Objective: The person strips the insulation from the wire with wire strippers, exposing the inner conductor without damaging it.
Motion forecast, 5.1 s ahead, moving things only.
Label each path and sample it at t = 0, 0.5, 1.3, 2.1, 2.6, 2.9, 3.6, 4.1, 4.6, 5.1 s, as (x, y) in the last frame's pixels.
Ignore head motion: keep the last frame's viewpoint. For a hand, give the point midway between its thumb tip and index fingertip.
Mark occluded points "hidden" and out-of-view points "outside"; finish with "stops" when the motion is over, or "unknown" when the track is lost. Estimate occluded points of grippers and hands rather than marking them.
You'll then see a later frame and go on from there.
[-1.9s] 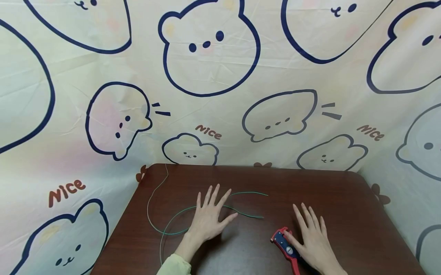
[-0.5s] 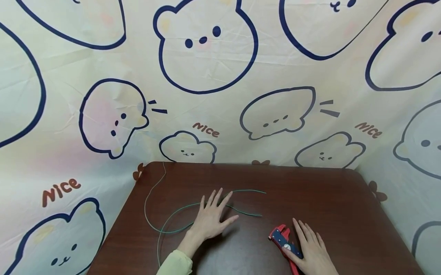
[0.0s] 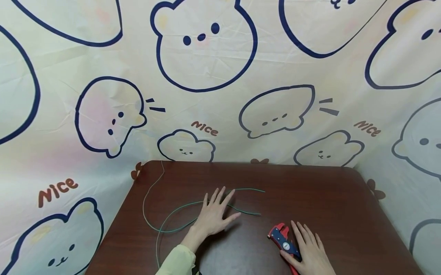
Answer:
right hand: (280, 236) (279, 240) (279, 246) (279, 252) (280, 255) (281, 254) (288, 255) (290, 254) (290, 253) (291, 251)

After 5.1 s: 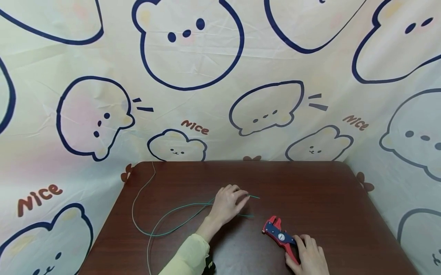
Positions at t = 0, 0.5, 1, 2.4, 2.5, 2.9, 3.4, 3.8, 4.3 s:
red and blue wire stripper: (284, 239) (286, 236) (286, 232) (286, 225) stops
right hand: (285, 247) (285, 243) (284, 238) (287, 230) stops

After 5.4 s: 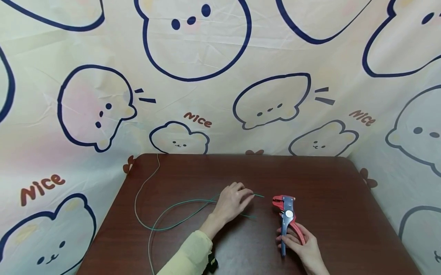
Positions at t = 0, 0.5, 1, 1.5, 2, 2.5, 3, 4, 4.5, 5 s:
red and blue wire stripper: (288, 218) (286, 218) (283, 219) (282, 219) (281, 220) (280, 219) (278, 219) stops
right hand: (279, 231) (275, 232) (273, 229) (271, 229) (269, 229) (267, 229) (265, 227) stops

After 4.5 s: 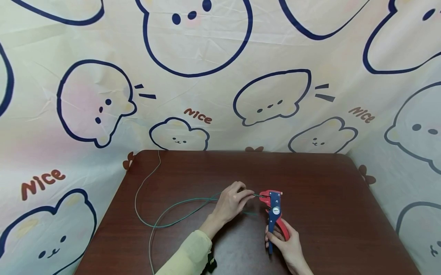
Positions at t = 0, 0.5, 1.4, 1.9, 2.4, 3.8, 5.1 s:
thin green wire: (165, 226) (165, 227) (165, 227) (165, 229) (165, 230) (164, 236) (163, 239)

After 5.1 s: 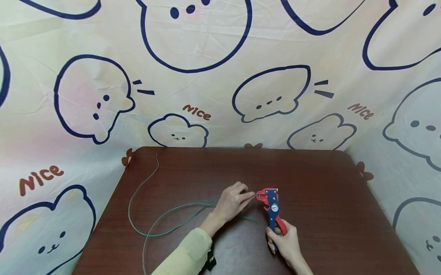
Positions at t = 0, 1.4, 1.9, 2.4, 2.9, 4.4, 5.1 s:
thin green wire: (162, 235) (164, 237) (166, 240) (166, 240) (166, 240) (164, 251) (163, 251)

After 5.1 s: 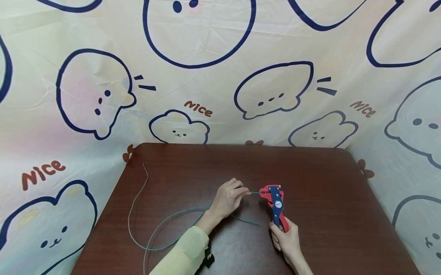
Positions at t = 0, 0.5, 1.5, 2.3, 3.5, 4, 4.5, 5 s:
thin green wire: (165, 247) (165, 245) (165, 241) (164, 241) (163, 238) (164, 236) (162, 238) (165, 235)

